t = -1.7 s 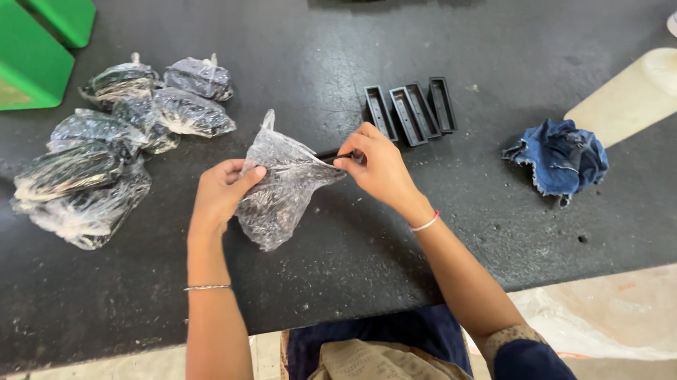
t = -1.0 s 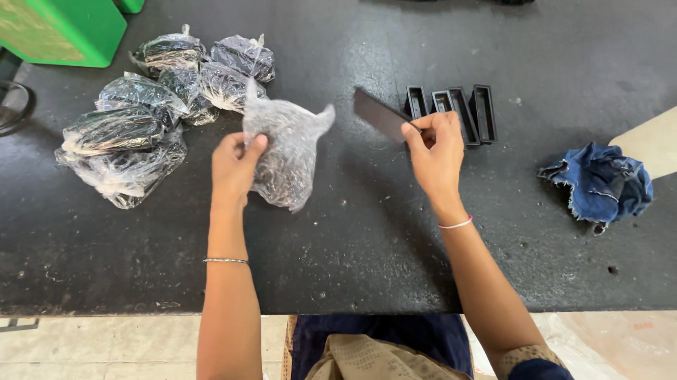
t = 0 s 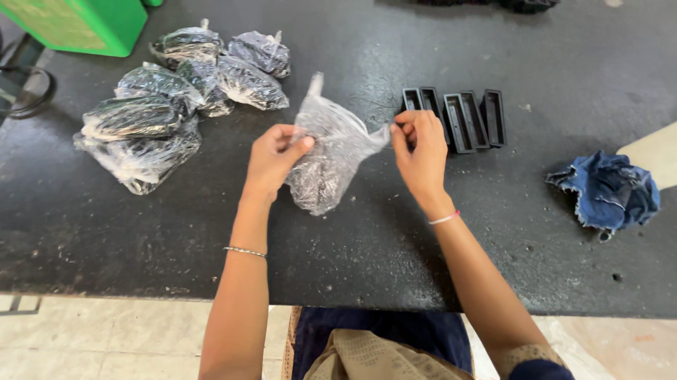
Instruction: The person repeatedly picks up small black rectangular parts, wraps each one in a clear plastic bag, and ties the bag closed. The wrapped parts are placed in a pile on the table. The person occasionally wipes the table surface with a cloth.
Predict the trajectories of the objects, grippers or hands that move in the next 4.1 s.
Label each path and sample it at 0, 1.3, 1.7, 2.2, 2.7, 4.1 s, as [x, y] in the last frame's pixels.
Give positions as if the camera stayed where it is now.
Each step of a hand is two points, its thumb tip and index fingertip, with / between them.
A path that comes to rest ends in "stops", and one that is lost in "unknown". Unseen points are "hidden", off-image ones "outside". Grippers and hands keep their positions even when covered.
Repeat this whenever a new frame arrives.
clear plastic bag: [328, 153] [302, 166] [273, 154] [274, 153] [267, 142] [32, 245]
black rectangular plastic part: hidden [374, 142] [365, 141] [392, 105] [391, 114] [391, 114]
left hand: [310, 141]/[304, 134] [285, 150]/[273, 148] [249, 137]/[238, 140] [246, 136]/[236, 136] [241, 129]/[231, 128] outside
right hand: [394, 130]/[401, 124] [403, 144]/[408, 135] [377, 159]/[379, 144] [397, 125]/[397, 113] [445, 181]/[425, 160] [209, 356]/[171, 372]

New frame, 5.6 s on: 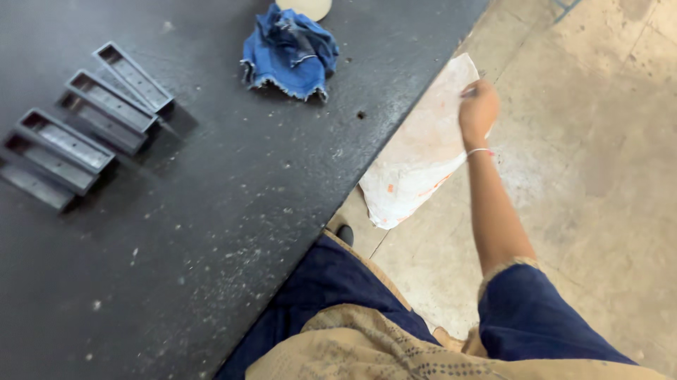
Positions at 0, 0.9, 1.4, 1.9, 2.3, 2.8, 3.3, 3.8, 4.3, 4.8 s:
right hand: [475, 97]/[469, 88] [421, 136]/[436, 139] [324, 73]/[323, 60] outside outside [4, 294]/outside [2, 306]/outside [7, 274]/outside outside outside

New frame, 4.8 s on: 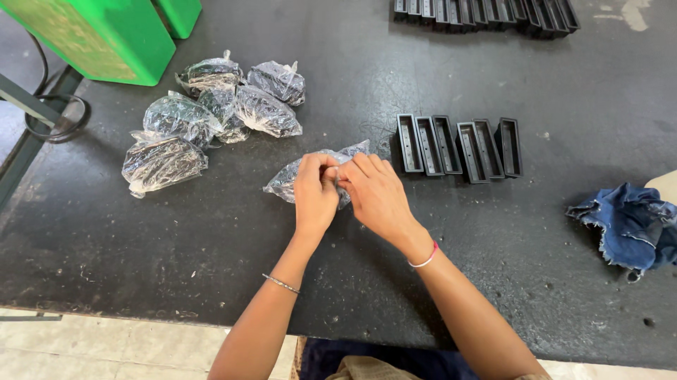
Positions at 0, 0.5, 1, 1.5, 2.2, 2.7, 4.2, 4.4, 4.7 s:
clear plastic bag of parts: [319, 174] [322, 176] [324, 178] [324, 176] [322, 180] [324, 175] [303, 157] [305, 152] [311, 153]
left hand: [329, 169]/[332, 164] [342, 173]/[337, 169] [331, 164]/[328, 163] [333, 167]/[328, 164] [321, 154]/[321, 152] [329, 167]/[317, 162] [276, 148]/[267, 142] [272, 144]/[265, 131] [282, 150]/[280, 143]
right hand: [343, 182]/[344, 176] [347, 181]/[347, 175] [345, 181]/[346, 178] [342, 185]/[348, 177] [340, 177]/[344, 158] [344, 168]/[350, 160] [334, 118]/[335, 121] [338, 115]/[338, 121] [345, 112]/[349, 113]

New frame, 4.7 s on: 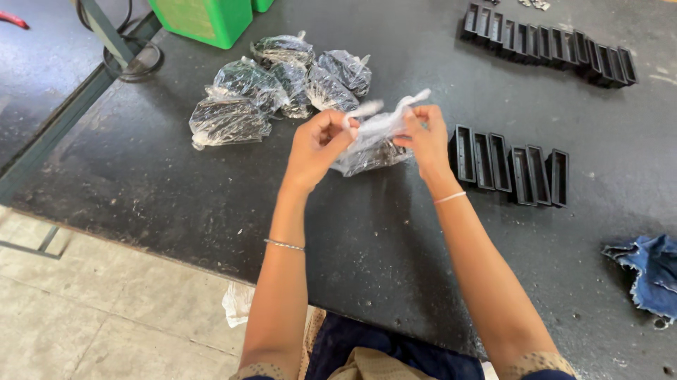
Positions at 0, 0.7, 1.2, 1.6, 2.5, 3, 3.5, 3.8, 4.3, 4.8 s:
clear plastic bag of parts: [373, 142] [372, 149] [346, 148] [359, 145] [379, 162] [356, 167] [347, 155] [364, 159] [378, 157] [373, 161]
black rectangular plastic part: hidden hidden hidden hidden hidden [387, 177] [464, 154] [449, 147] stops
left hand: [354, 132]/[353, 125] [365, 146]/[365, 140] [289, 111]/[286, 109] [327, 111]/[322, 112] [337, 143]/[329, 145] [311, 143]/[302, 146] [294, 138]/[286, 144] [307, 141]/[301, 142] [344, 139]/[334, 142] [341, 137]/[338, 149]
right hand: [411, 112]/[413, 114] [394, 165]/[395, 158] [410, 161]/[414, 159] [423, 155]/[419, 152] [369, 188]/[366, 168] [378, 188]/[381, 175] [472, 177]/[474, 171] [448, 179]/[447, 167] [423, 156]/[411, 146] [388, 177]/[372, 150]

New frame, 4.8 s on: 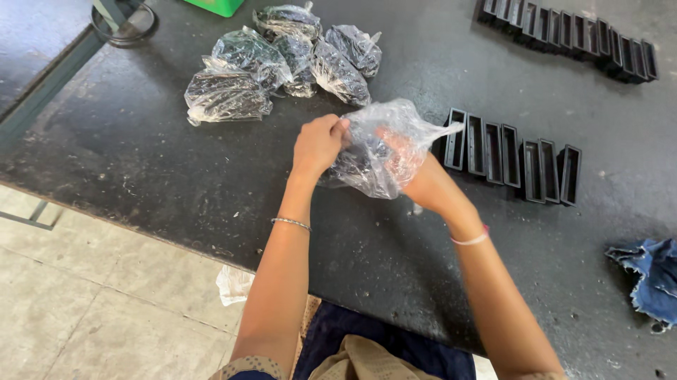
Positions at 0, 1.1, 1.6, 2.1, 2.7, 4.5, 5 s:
clear plastic bag of parts: [379, 148] [329, 113] [332, 117] [341, 121] [351, 128] outside hidden
black rectangular plastic part: hidden [413, 159] [424, 140] [436, 124] stops
left hand: [346, 121]/[342, 133] [270, 103]/[266, 109] [273, 101]/[269, 107] [286, 101]/[283, 107] [312, 112]/[316, 106] unknown
right hand: [393, 166]/[378, 136] [423, 175]/[436, 168] [419, 185]/[417, 157] [430, 165]/[424, 144] [362, 165]/[371, 110] outside outside

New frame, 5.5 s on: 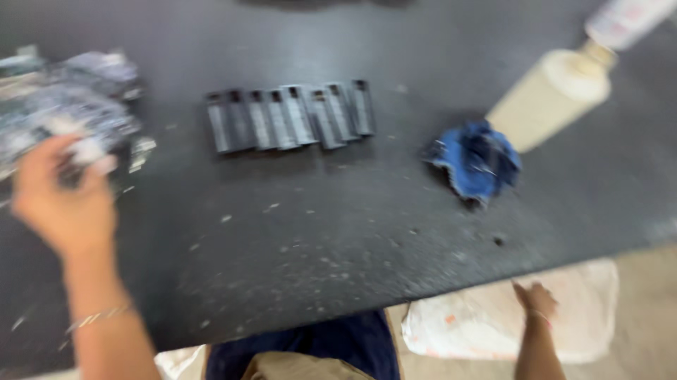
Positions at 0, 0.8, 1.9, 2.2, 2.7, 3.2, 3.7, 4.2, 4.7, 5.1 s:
clear plastic bag of parts: [74, 142] [87, 143] [105, 149] [113, 147] [132, 153] [107, 156] [119, 153] [130, 146] [128, 147] [143, 148]
left hand: [104, 166]/[78, 145] [137, 141]/[98, 105] [131, 146]/[99, 103] [136, 143]/[112, 109] [142, 137]/[123, 111] [101, 144]/[89, 126] [118, 134]/[112, 131] [129, 140]/[123, 128] [126, 132]/[123, 130] [135, 135]/[143, 130]
right hand: [508, 272]/[540, 275] [479, 176]/[489, 163] [155, 125]/[155, 123] [159, 125]/[163, 125] [150, 150]/[152, 122] [142, 157]/[142, 130] [144, 160]/[142, 131] [152, 147]/[159, 123] [142, 156]/[149, 131] [140, 156]/[147, 131]

